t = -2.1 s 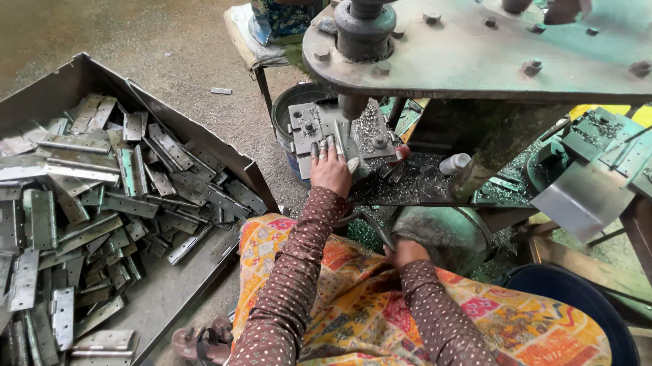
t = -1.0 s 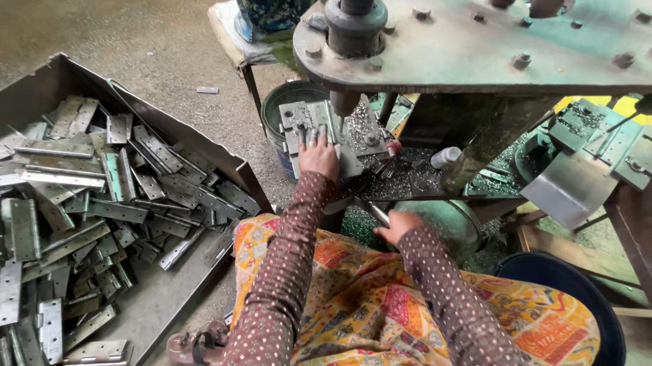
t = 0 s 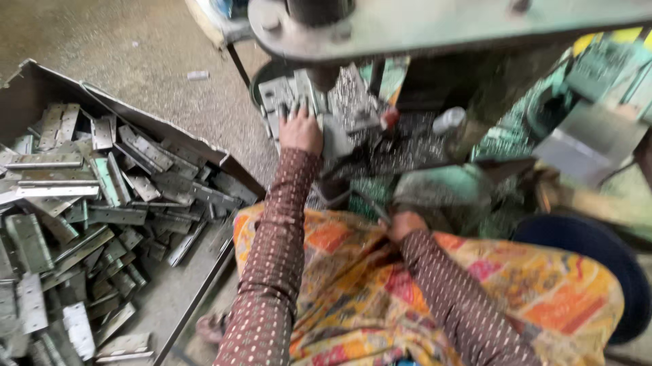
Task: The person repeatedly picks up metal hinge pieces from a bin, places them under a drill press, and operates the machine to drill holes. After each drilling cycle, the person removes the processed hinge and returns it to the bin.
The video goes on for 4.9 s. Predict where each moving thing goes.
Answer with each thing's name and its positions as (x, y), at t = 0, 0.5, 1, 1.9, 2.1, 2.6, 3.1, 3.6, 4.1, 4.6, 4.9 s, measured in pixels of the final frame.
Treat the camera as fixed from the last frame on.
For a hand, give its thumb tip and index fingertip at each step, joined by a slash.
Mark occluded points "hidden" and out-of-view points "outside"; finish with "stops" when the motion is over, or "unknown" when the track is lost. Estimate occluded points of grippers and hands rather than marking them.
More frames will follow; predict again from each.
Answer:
steel butt hinge: (310, 94) (319, 120) (337, 140) (321, 136) (321, 132) (319, 133) (319, 131) (312, 123) (311, 111) (306, 105) (304, 94)
left hand: (312, 132)/(311, 131) (327, 158)/(323, 152) (327, 153)/(317, 149) (335, 159)/(319, 141) (331, 160)/(318, 144) (331, 153)/(318, 137) (325, 157)/(321, 149) (322, 149)/(316, 139) (322, 142)/(320, 143) (319, 135)/(316, 136) (316, 134)/(315, 132)
right hand: (379, 223)/(393, 223) (381, 200)/(394, 187) (384, 196)/(395, 183) (376, 214)/(390, 199) (377, 222)/(391, 214) (379, 226)/(387, 219) (380, 221)/(392, 214) (377, 226)/(388, 218) (378, 230)/(389, 223) (379, 219)/(393, 215) (379, 228)/(392, 222)

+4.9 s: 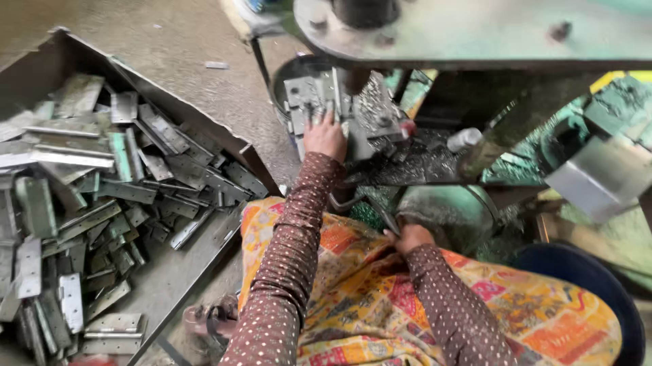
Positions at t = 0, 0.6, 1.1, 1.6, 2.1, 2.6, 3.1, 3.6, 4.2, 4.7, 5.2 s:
steel butt hinge: (192, 229) (197, 231) (201, 233) (208, 233) (211, 211) (346, 142) (351, 140) (351, 143) (350, 143) (350, 140) (355, 144)
drill press lever handle: (385, 217) (395, 208) (397, 207) (395, 208) (392, 216) (390, 211) (390, 215) (391, 213) (390, 214) (391, 216) (388, 201)
left hand: (341, 132)/(339, 131) (200, 225)/(184, 214) (196, 249)/(187, 236) (200, 247)/(194, 237) (202, 229)/(200, 216) (345, 165)/(340, 153) (364, 158)/(350, 146) (355, 173)/(347, 161) (353, 170)/(347, 155) (353, 168)/(348, 155) (377, 231)/(379, 216)
right hand: (387, 234)/(399, 230) (396, 223)/(411, 217) (396, 224)/(413, 218) (396, 224)/(412, 219) (391, 229)/(406, 224) (391, 225)/(408, 222) (390, 229)/(408, 226) (393, 228)/(409, 224) (394, 227)/(405, 217) (397, 229)/(405, 215) (398, 214)/(404, 202)

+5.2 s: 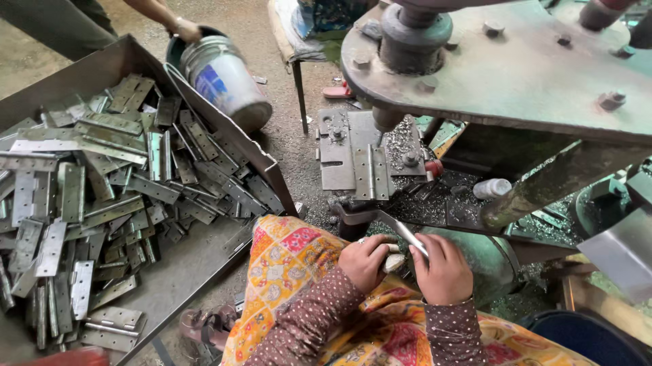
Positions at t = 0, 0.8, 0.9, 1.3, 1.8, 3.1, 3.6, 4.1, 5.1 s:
drill press lever handle: (404, 233) (434, 235) stops
left hand: (390, 262)/(393, 246) (378, 251)/(376, 241) (370, 242)/(368, 234) (372, 243)/(369, 237) (352, 234)/(356, 227) (277, 205)/(272, 194) (284, 208)/(282, 196) (286, 208)/(284, 196) (288, 208)/(288, 197)
right hand: (414, 248)/(421, 236) (326, 356)/(325, 345) outside/(315, 361) outside/(328, 364) (464, 274)/(463, 271) (498, 281)/(501, 269) (474, 285)/(476, 267) (403, 284)/(406, 278) (405, 309)/(400, 299)

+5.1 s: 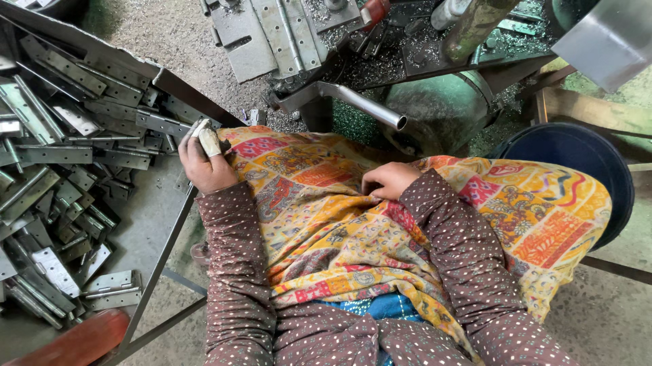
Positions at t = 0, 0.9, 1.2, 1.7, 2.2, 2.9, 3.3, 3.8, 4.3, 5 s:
steel butt hinge: (288, 36) (288, 36) (288, 36) (288, 36) (288, 36) (288, 36) (288, 36) (288, 36) (281, 46) (278, 49)
drill press lever handle: (371, 108) (371, 108) (371, 108) (371, 108) (371, 108) (371, 108) (371, 108) (371, 108) (345, 114) (355, 141)
left hand: (207, 138)/(201, 125) (209, 136)/(204, 123) (211, 137)/(205, 124) (212, 136)/(206, 124) (209, 135)/(203, 125) (210, 139)/(204, 128) (210, 141)/(203, 128) (210, 146)/(201, 131) (300, 86)/(284, 65) (289, 83)/(282, 70)
right hand: (375, 197)/(368, 189) (334, 170)/(331, 161) (381, 138)/(386, 122) (341, 170)/(338, 163) (331, 147)/(332, 141) (354, 131)/(368, 116) (291, 192)/(283, 183) (376, 121)/(385, 123) (360, 123)/(367, 113) (359, 159)/(381, 159)

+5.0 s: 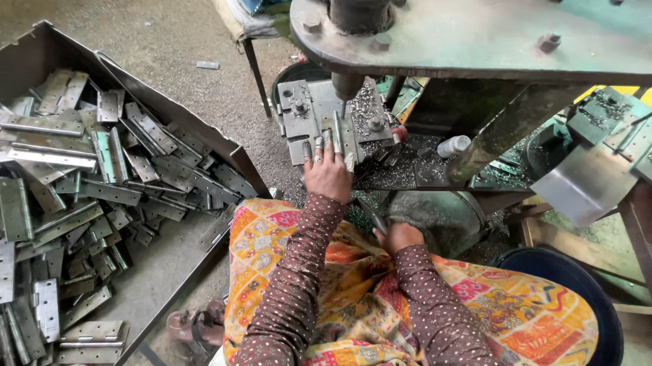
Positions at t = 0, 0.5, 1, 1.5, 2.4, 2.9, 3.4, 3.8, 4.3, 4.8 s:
steel butt hinge: (337, 137) (337, 128) (337, 121) (337, 119) (331, 118) (353, 153) (314, 130) (341, 147) (311, 110) (330, 136)
drill press lever handle: (373, 218) (376, 222) (379, 205) (375, 221) (379, 210) (381, 213) (379, 209) (375, 207) (371, 215) (377, 211)
left hand: (338, 162)/(334, 152) (339, 149)/(336, 144) (341, 156)/(338, 151) (340, 149)/(337, 144) (340, 157)/(335, 159) (350, 160)/(338, 155) (307, 143)/(294, 124) (347, 171)/(340, 165) (319, 146)/(308, 129) (329, 165)/(319, 146)
right hand: (375, 233)/(393, 237) (376, 232)/(388, 228) (382, 225)/(397, 222) (375, 240)/(388, 233) (390, 207)/(402, 198) (391, 207)/(406, 194) (389, 208)/(400, 197) (385, 212)/(397, 201) (375, 233)/(389, 228) (382, 233)/(396, 227)

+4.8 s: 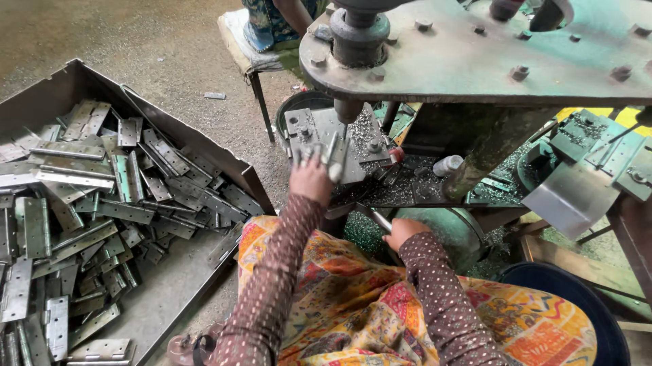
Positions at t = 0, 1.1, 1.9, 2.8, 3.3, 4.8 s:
steel butt hinge: (333, 150) (332, 145) (330, 139) (331, 125) (325, 113) (340, 114)
left hand: (333, 176)/(323, 159) (337, 160)/(331, 154) (343, 161)/(331, 157) (337, 158)/(333, 156) (334, 153)/(333, 149) (218, 229)/(213, 218)
right hand: (385, 239)/(398, 233) (378, 238)/(393, 234) (379, 243)/(387, 240) (378, 231)/(393, 228) (383, 240)/(392, 236) (395, 234)/(413, 232)

